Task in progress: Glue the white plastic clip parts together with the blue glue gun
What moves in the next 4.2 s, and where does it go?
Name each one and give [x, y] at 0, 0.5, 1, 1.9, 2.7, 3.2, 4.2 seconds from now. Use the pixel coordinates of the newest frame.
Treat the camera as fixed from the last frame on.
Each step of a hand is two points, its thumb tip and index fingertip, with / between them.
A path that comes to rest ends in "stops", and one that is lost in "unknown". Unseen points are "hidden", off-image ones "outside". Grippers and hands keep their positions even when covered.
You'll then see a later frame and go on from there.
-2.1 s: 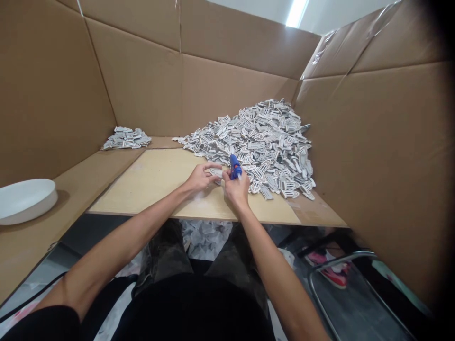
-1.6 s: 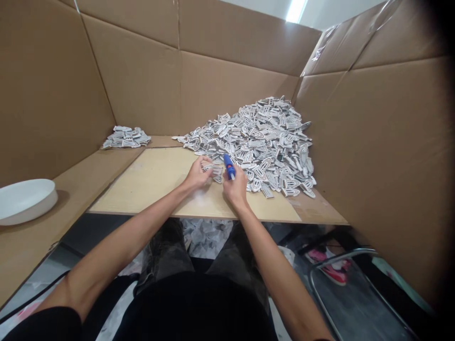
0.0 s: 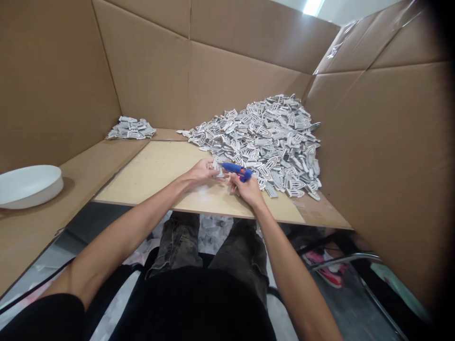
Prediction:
white plastic clip parts: [216, 167] [216, 166] [216, 166] [219, 168] [218, 169] [217, 170] [128, 117]
left hand: [226, 175]/[225, 167] [224, 174]/[224, 162] [224, 174]/[225, 162] [219, 165]/[217, 165] [221, 167]/[220, 169] [221, 168]/[219, 170] [141, 120]/[136, 118]

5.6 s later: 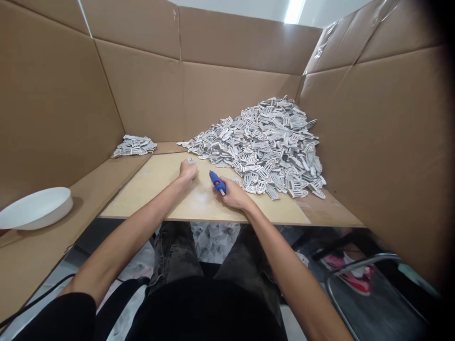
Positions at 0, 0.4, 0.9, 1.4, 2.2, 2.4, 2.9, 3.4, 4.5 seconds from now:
blue glue gun: [218, 183] [215, 185] [225, 176] [234, 172] [244, 170] [248, 170] [245, 170] [240, 170] [239, 177]
white plastic clip parts: hidden [198, 166] [203, 167] [221, 174] [221, 173] [224, 173] [222, 172] [222, 174] [218, 175]
right hand: [217, 196]/[215, 188] [218, 196]/[213, 190] [222, 185]/[224, 183] [225, 176]/[227, 175] [230, 171]/[234, 176] [232, 170]/[237, 176] [229, 171]/[234, 175] [228, 174]/[234, 177] [232, 178]/[233, 185]

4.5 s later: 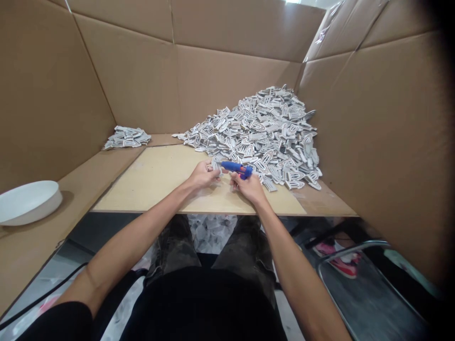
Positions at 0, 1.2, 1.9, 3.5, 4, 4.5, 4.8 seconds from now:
blue glue gun: [237, 169] [231, 170] [235, 170] [233, 172] [232, 172] [221, 175] [216, 176]
white plastic clip parts: [215, 167] [215, 164] [215, 170] [161, 147] [135, 138] hidden hidden
left hand: [228, 172]/[224, 165] [223, 170]/[216, 163] [218, 166]/[215, 166] [168, 145]/[162, 146] [143, 144]/[143, 142] [184, 154]/[185, 153] [195, 153]/[197, 148]

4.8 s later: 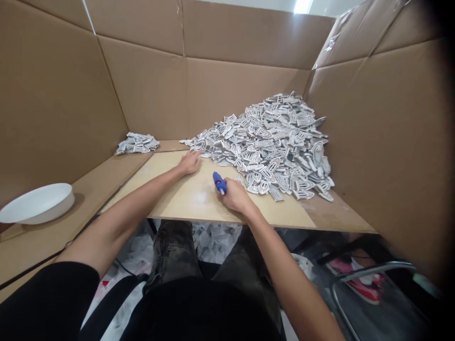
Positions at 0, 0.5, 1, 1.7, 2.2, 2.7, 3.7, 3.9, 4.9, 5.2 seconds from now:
blue glue gun: [220, 183] [268, 172] [267, 173] [263, 171] [245, 174] [243, 174] [248, 175] [247, 175] [243, 179] [264, 175]
white plastic clip parts: hidden hidden [239, 179] [233, 179] [233, 182] [232, 182] [225, 175] stops
left hand: [200, 159]/[202, 154] [222, 166]/[221, 166] [242, 188]/[240, 179] [238, 179]/[238, 176] [236, 182]/[237, 177] [235, 184]/[237, 179] [233, 171]/[230, 173] [230, 171]/[229, 172] stops
right hand: [221, 195]/[221, 191] [253, 175]/[257, 179] [254, 174]/[258, 177] [251, 174]/[253, 176] [238, 185]/[243, 181] [238, 187]/[242, 181] [242, 182]/[247, 182] [240, 182]/[246, 183] [237, 184]/[240, 186] [250, 177]/[255, 182]

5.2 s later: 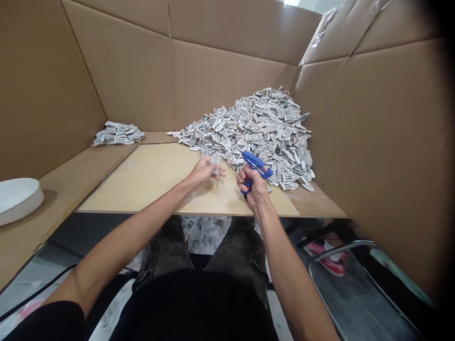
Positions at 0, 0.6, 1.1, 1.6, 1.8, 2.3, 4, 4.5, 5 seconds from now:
blue glue gun: [255, 167] [276, 170] [274, 169] [255, 164] [233, 172] [230, 178] [227, 179] [233, 177] [231, 177]
left hand: [219, 164]/[220, 161] [220, 165]/[220, 163] [221, 165]/[220, 163] [220, 164]/[220, 162] [219, 159]/[217, 161] [222, 170]/[221, 163] [220, 172]/[221, 164] [217, 164]/[214, 163] [221, 165]/[215, 171]
right hand: [242, 168]/[247, 174] [264, 184]/[268, 179] [262, 188]/[264, 181] [237, 173]/[246, 173] [233, 180]/[237, 176] [224, 178]/[232, 184] [224, 182]/[226, 182] [226, 177]/[231, 180] [222, 180]/[233, 186]

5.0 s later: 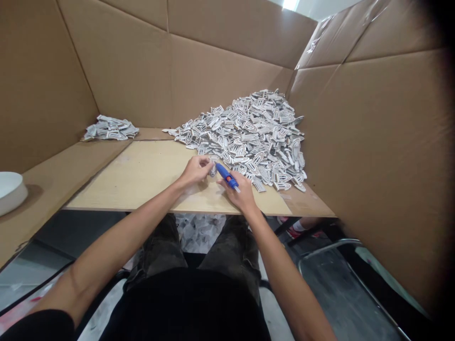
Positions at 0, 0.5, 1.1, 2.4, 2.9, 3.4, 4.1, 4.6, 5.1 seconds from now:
blue glue gun: [227, 176] [227, 176] [227, 175] [228, 174] [230, 172] [217, 170] [203, 170] [215, 161] [226, 158]
white plastic clip parts: hidden hidden hidden hidden hidden [194, 152] [185, 157] [194, 161] [207, 165]
right hand: [218, 179]/[229, 185] [218, 177]/[228, 185] [218, 177]/[227, 185] [219, 176]/[229, 183] [225, 174]/[231, 180] [209, 180]/[211, 178] [206, 183]/[204, 178] [206, 171]/[211, 168] [209, 162]/[214, 167]

